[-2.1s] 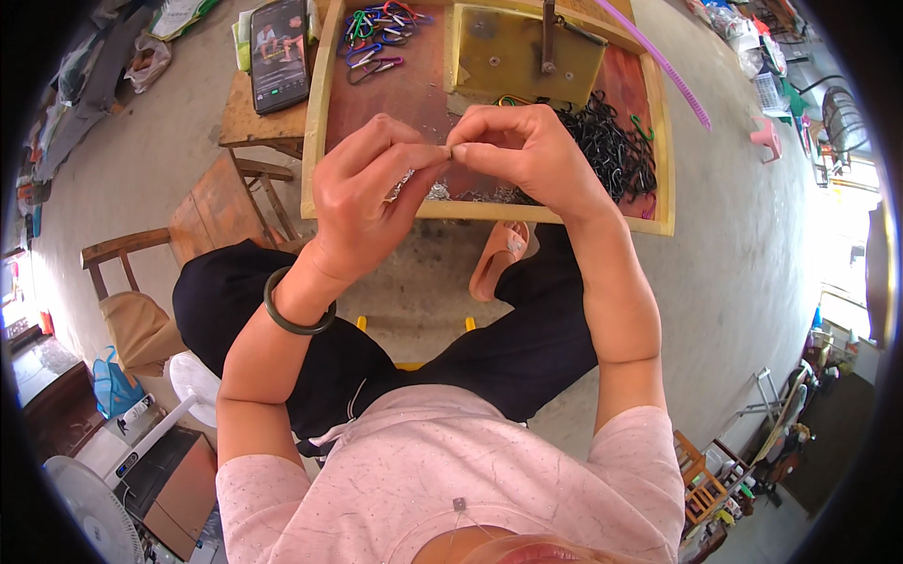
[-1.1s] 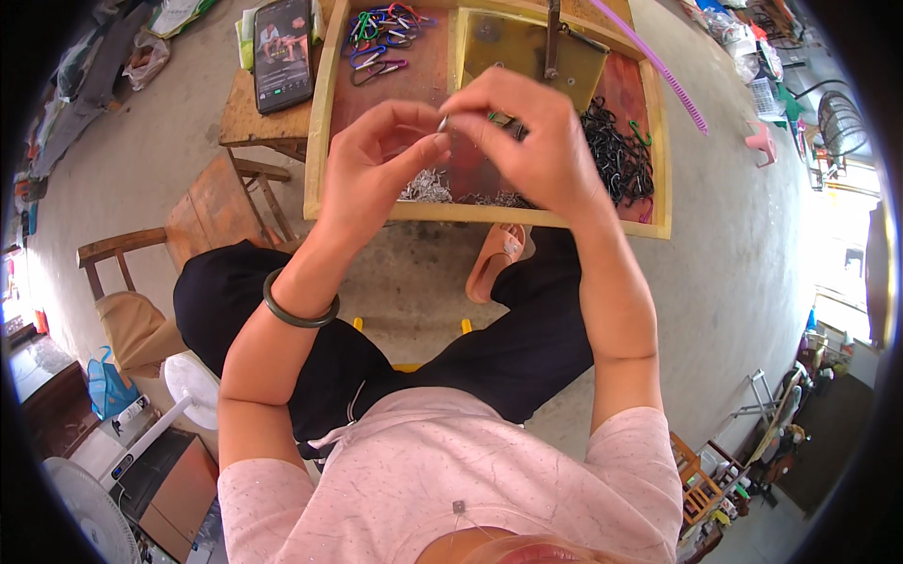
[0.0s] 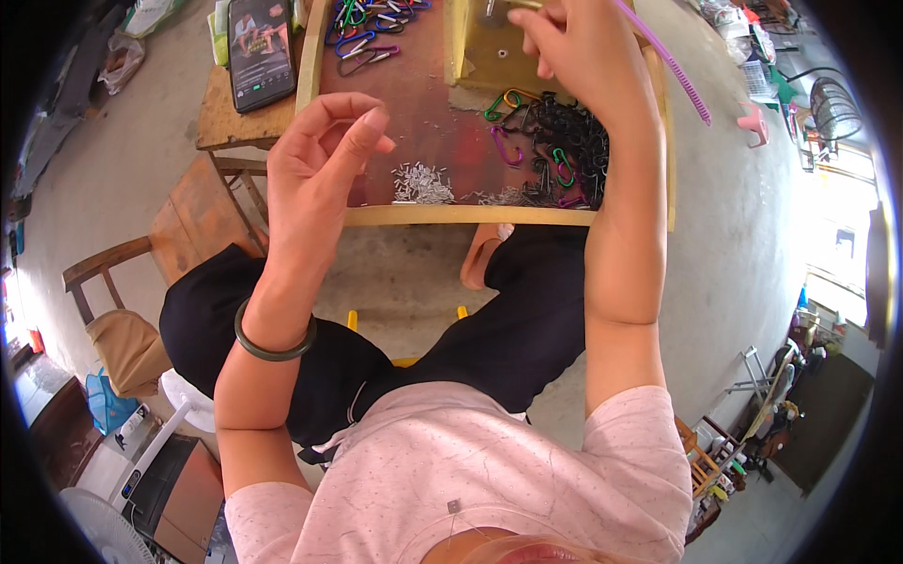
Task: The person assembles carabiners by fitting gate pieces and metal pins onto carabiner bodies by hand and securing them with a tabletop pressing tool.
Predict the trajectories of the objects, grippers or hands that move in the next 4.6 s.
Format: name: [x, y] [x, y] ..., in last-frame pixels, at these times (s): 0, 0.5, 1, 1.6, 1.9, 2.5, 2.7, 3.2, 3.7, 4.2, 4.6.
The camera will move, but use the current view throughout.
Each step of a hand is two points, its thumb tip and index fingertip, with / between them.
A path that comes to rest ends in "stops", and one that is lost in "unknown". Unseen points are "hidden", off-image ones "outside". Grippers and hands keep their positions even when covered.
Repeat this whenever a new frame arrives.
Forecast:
purple carabiner body: [505, 147] [497, 138] [476, 148] [448, 124] [463, 130] outside outside outside hidden hidden hidden
left hand: [379, 115]/[378, 105] [412, 124]/[409, 120] [450, 145]/[448, 135] [433, 135]/[436, 145] [447, 139]/[446, 145] [500, 15]/[459, 11] [484, 14]/[460, 13] [483, 13]/[456, 25] [480, 25]/[432, 55] [462, 21]/outside [461, 19]/outside
right hand: [519, 22]/outside [508, 157]/[526, 159] [486, 164]/[482, 163] [462, 156]/[444, 97] [464, 160]/[453, 89] [494, 15]/outside [493, 17]/outside [492, 23]/outside outside [508, 5]/outside [508, 4]/outside

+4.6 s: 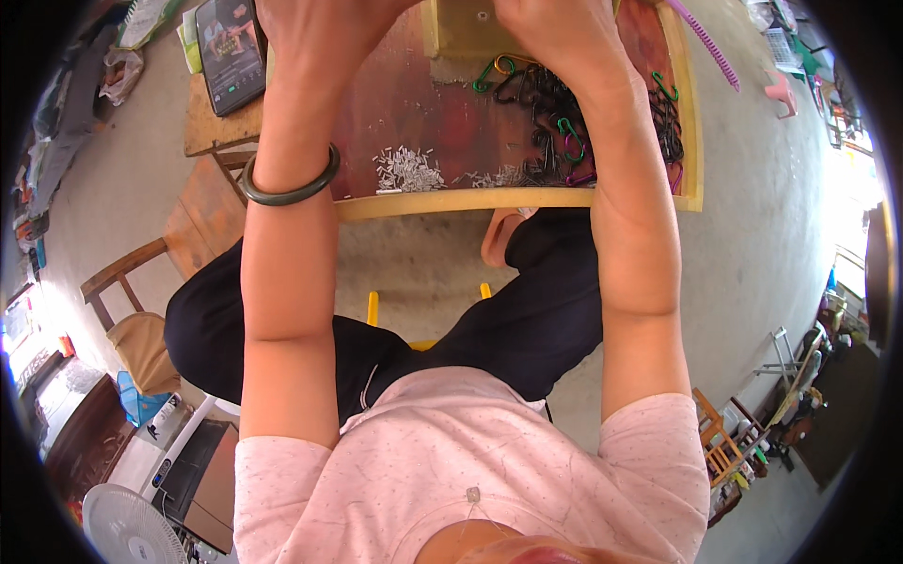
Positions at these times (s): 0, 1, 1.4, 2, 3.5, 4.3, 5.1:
right hand: outside outside outside outside [438, 133]/[431, 125] outside outside

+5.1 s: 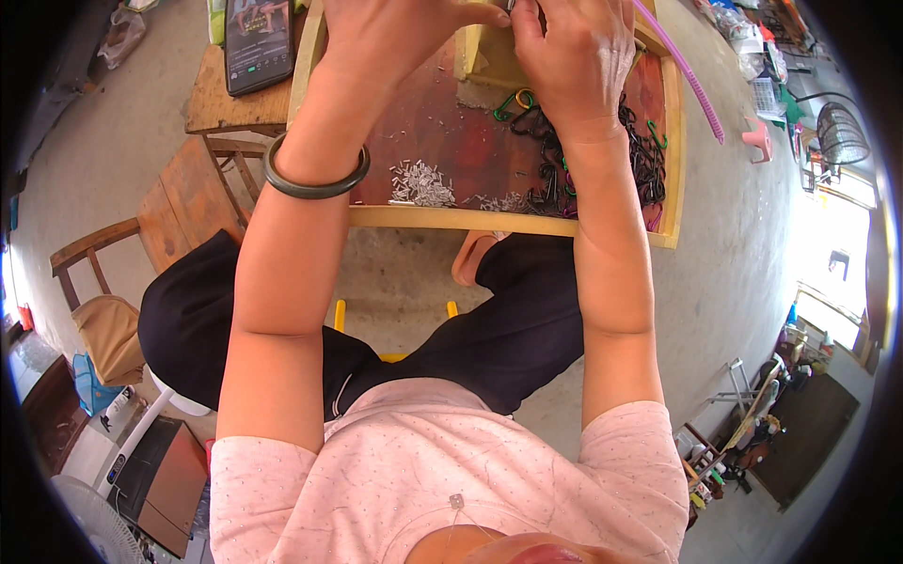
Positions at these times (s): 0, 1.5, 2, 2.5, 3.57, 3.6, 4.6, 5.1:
left hand: [488, 6]/outside [494, 8]/outside [513, 15]/outside [475, 8]/outside [337, 141]/[312, 125] [338, 138]/[312, 125] [343, 136]/[323, 130] [386, 134]/[384, 116]
right hand: outside outside outside [557, 7]/outside [407, 195]/[398, 190] [406, 194]/[399, 189] [412, 173]/[413, 162] [456, 104]/[446, 92]

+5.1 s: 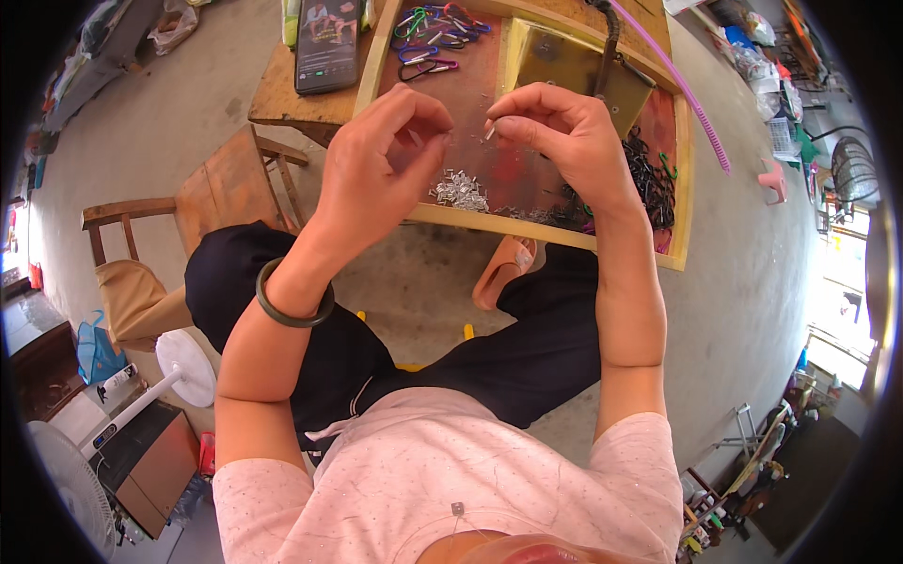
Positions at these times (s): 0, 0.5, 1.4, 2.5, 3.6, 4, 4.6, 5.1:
silver carabiner gate piece: [490, 133] [482, 134] [491, 148] [497, 152] [482, 146] [497, 141] [495, 143] [487, 128]
left hand: [439, 141]/[439, 125] [477, 137]/[473, 123] [484, 151]/[484, 138] [487, 159]/[485, 154] [477, 152]/[474, 146] [485, 150]/[488, 148] [485, 150]/[485, 149] [476, 133]/[468, 126]
right hand: [498, 122]/[490, 113] [491, 125]/[491, 123] [542, 183]/[542, 176] [509, 161]/[516, 149] [527, 159]/[531, 155] [511, 143]/[500, 137] [506, 142]/[496, 135] [503, 142]/[502, 130]

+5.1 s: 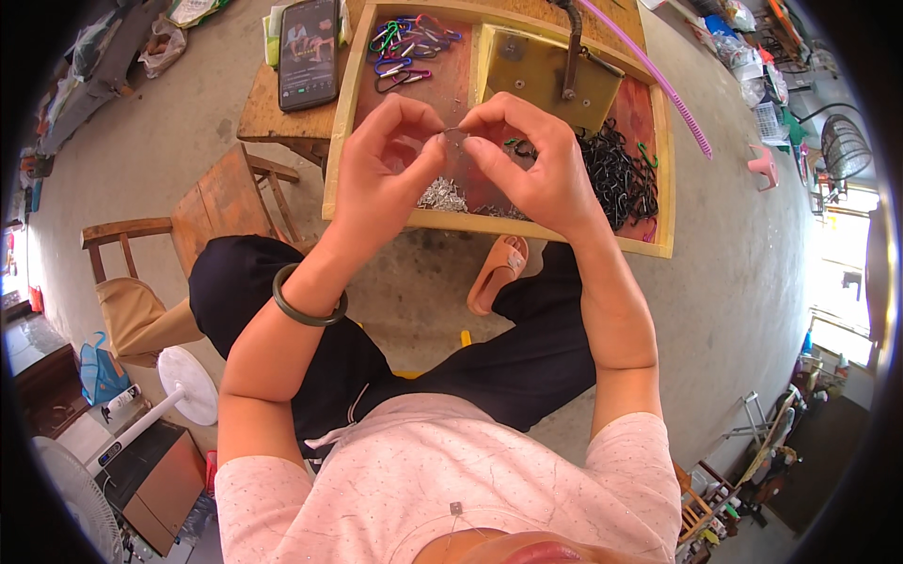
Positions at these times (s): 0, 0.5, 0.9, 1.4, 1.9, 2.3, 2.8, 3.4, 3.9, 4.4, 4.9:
silver carabiner gate piece: [454, 130] [459, 141] [459, 139] [458, 151] [456, 149] [456, 152] [447, 133] [518, 38] [513, 43] stops
left hand: [445, 136]/[437, 129] [438, 148]/[438, 134] [437, 148]/[441, 138] [439, 161]/[441, 151] [440, 155]/[443, 144] [441, 159]/[442, 149] [442, 142]/[441, 134] [423, 115]/[424, 104] [400, 123]/[403, 119] [401, 127]/[405, 123] [415, 127]/[418, 129]
right hand: [470, 142]/[470, 131] [469, 138]/[468, 142] [471, 137]/[470, 138] [462, 152]/[455, 157] [459, 147]/[456, 153] [463, 148]/[458, 153] [466, 134]/[451, 115] [532, 32]/[529, 28] [525, 34]/[515, 31] [523, 133]/[521, 134] [536, 136]/[536, 122]

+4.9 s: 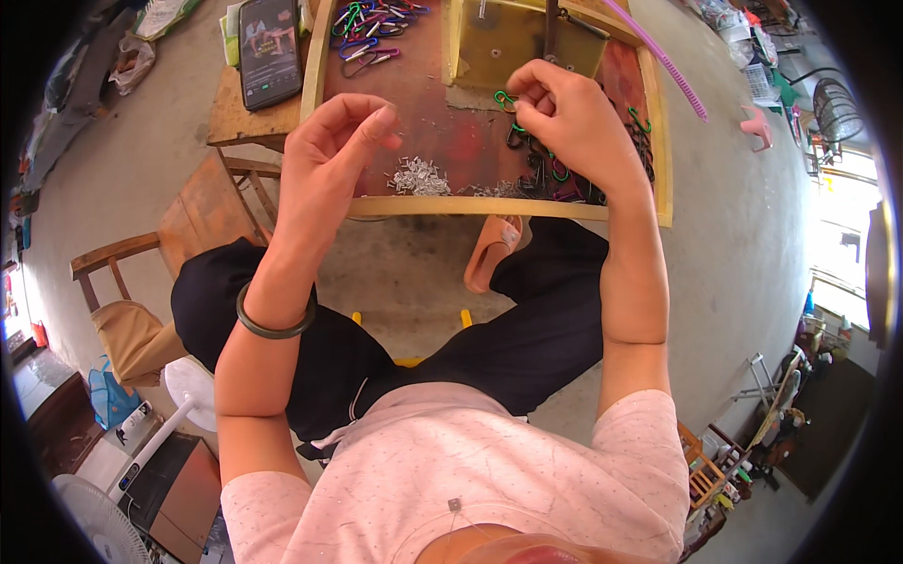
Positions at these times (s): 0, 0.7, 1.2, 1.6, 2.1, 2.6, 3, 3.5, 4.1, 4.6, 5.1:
green carabiner body: [505, 100] [503, 39] [508, 6] [495, 6] [492, 9] [496, 4] [497, 3] outside hidden hidden hidden
left hand: [385, 110]/[390, 112] [474, 51]/[465, 68] outside/[455, 8] outside/[446, 6] outside/[454, 10] [476, 28]/[450, 40] [488, 32]/[459, 52] [486, 32]/[456, 55] outside [460, 25]/outside [465, 26]/outside
right hand: [519, 107]/[518, 92] [501, 70]/[494, 13] [499, 31]/outside [491, 30]/outside [492, 31]/outside [495, 30]/outside [507, 34]/outside [503, 5]/outside [503, 3]/outside [500, 10]/outside [499, 11]/outside

